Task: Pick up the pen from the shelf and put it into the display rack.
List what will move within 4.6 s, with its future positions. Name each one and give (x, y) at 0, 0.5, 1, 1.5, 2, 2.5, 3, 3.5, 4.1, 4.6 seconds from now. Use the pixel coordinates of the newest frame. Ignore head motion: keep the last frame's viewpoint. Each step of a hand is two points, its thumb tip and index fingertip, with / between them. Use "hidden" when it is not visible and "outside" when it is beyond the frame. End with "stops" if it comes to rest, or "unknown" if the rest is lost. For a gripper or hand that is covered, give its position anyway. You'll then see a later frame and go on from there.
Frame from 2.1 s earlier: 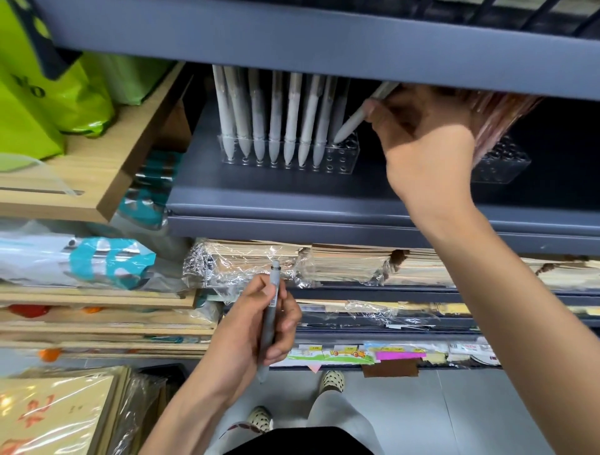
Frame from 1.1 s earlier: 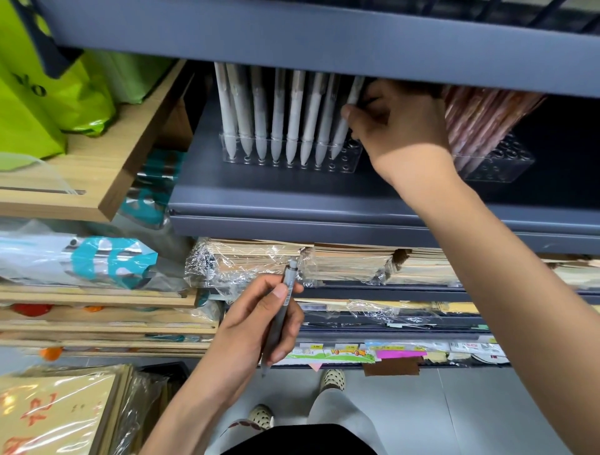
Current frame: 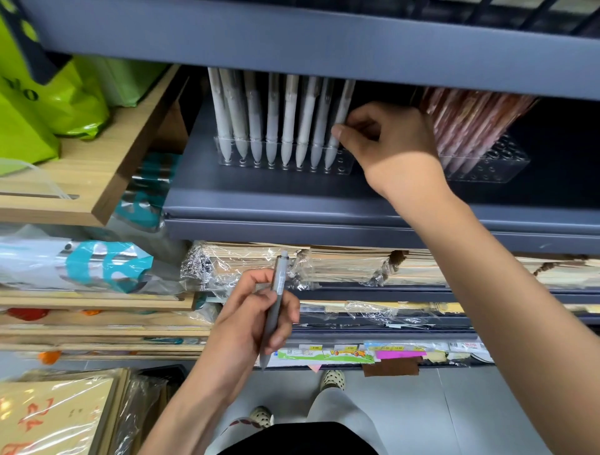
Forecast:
grey click pen: (274, 308) (302, 281) (362, 215) (407, 110) hidden hidden hidden hidden hidden hidden
left hand: (273, 295)/(281, 290) (305, 288)/(298, 277) (319, 263)/(319, 245) (269, 148)/(231, 109) (261, 151)/(238, 134) (260, 149)/(236, 130) (258, 152)/(235, 130) (203, 206)/(204, 183) (309, 430)/(316, 432) (460, 445)/(467, 450)
right hand: (336, 121)/(343, 123) (313, 254)/(314, 253) (368, 222)/(363, 207) (406, 122)/(408, 127) (376, 95)/(377, 81) (373, 114)/(364, 112) (372, 107)/(360, 99) (434, 183)/(419, 175) outside outside

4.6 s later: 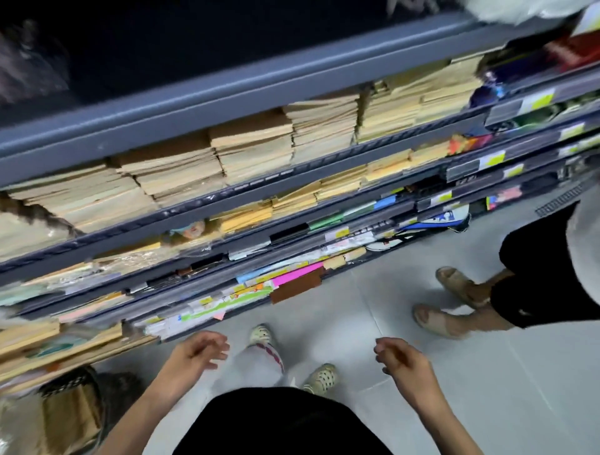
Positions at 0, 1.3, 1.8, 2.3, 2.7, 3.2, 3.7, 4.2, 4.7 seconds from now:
bunch of pink and grey pens: hidden hidden hidden outside outside (330, 12) (316, 15) (321, 13) (314, 15)
right hand: (377, 352)/(374, 350) (424, 17)/(427, 26) (425, 24)/(418, 18) (429, 22)/(424, 12) (418, 5)/outside outside outside outside outside

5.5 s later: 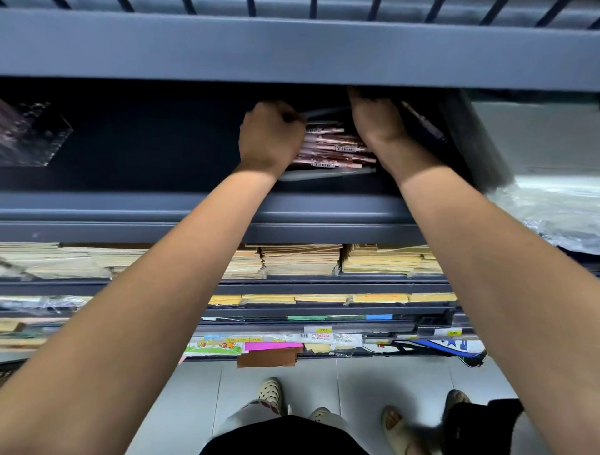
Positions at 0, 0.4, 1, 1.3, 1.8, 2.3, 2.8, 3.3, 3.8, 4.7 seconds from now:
bunch of pink and grey pens: (323, 148) (326, 147) (334, 144) (340, 142) (336, 145) (337, 150) (330, 148) (326, 146) (329, 134) (263, 148)
pink patterned pen: (423, 121) (423, 121) (423, 121) (423, 121) (423, 121) (412, 108) (405, 115) (398, 116) (407, 123) (392, 140)
left hand: (292, 117)/(302, 117) (284, 111)/(302, 113) (302, 118)/(295, 109) (315, 124)/(294, 110) (320, 124)/(307, 109) (349, 128)/(324, 101) (346, 166)/(346, 122) (319, 180)/(336, 113) (309, 149)/(303, 141) (285, 166)/(271, 184)
right hand: (364, 89)/(364, 82) (355, 83)/(351, 84) (387, 95)/(373, 96) (364, 91)/(358, 99) (361, 93)/(347, 101) (419, 114)/(417, 104) (402, 132)/(407, 126) (408, 131)/(407, 125) (411, 140)/(415, 123) (397, 148)/(398, 150)

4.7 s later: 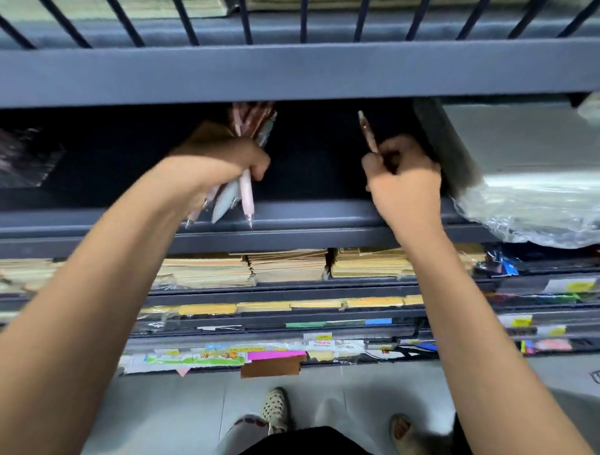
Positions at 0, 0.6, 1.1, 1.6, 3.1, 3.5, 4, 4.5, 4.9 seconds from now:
bunch of pink and grey pens: (239, 159) outside outside outside outside outside outside outside outside
pink patterned pen: (372, 145) (190, 341) outside outside hidden hidden hidden hidden hidden
left hand: (260, 176)/(248, 193) (47, 442)/(31, 445) outside outside outside outside outside outside outside
right hand: (369, 153)/(371, 155) (201, 339)/(173, 360) outside outside outside outside outside outside (1, 124)/outside

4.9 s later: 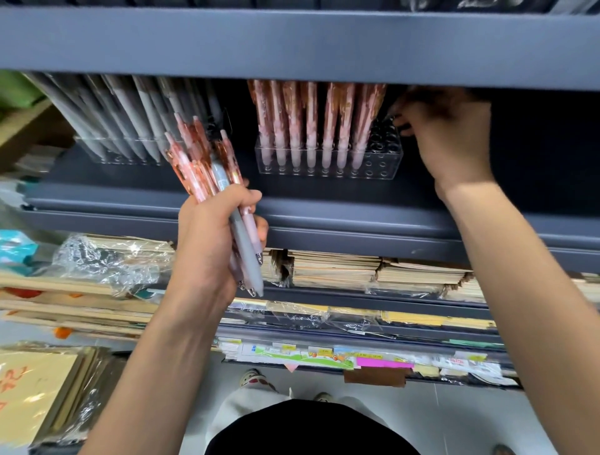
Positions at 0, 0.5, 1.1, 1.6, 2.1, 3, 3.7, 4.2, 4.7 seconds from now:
bunch of pink and grey pens: (217, 195) (219, 197) (220, 204) (220, 203) (220, 202) (238, 216) (297, 223) (276, 213) (274, 210)
pink patterned pen: (242, 192) (243, 195) (245, 200) (246, 202) (250, 201) (274, 213) (334, 227) (422, 123) (381, 114)
left hand: (259, 197)/(242, 200) (259, 196)/(246, 192) (262, 200)/(245, 202) (262, 201)/(245, 199) (264, 199)/(248, 202) (287, 212)/(279, 216) (345, 244)/(331, 241) (314, 205)/(311, 205) (305, 198)/(303, 206)
right hand: (409, 110)/(403, 104) (379, 113)/(374, 103) (365, 108)/(375, 89) (368, 113)/(372, 96) (380, 103)/(382, 87) (391, 104)/(387, 101) (346, 201)/(339, 194) (471, 113)/(469, 102) (416, 78)/(402, 74)

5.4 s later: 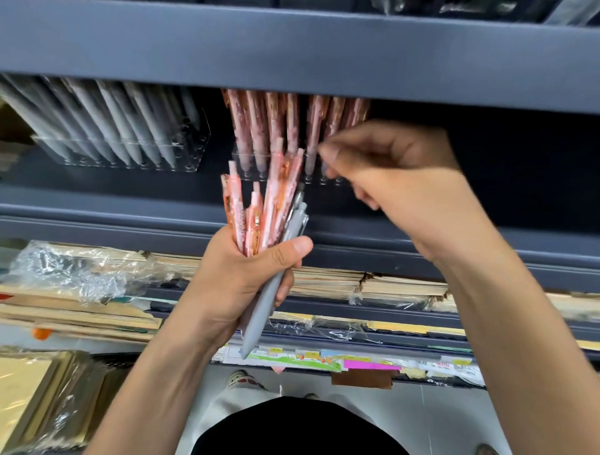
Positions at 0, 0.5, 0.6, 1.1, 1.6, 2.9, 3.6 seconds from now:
bunch of pink and grey pens: (267, 239) (274, 244) (274, 244) (273, 247) (265, 258) (270, 271) (286, 287)
pink patterned pen: (272, 197) (386, 132) (398, 123) (371, 125) (368, 129) hidden hidden
pink patterned pen: (286, 202) (295, 211) (298, 211) (295, 214) (288, 221) (369, 134) (370, 139)
left hand: (309, 248)/(291, 262) (317, 248)/(298, 264) (318, 248)/(297, 263) (315, 251)/(295, 271) (312, 260)/(290, 277) (315, 276)/(296, 287) (337, 307)/(313, 308)
right hand: (320, 153)/(320, 154) (454, 102)/(460, 93) (465, 106)/(462, 89) (406, 88)/(405, 64) (400, 101)/(380, 100) (399, 85)/(399, 70) (287, 225)/(281, 218)

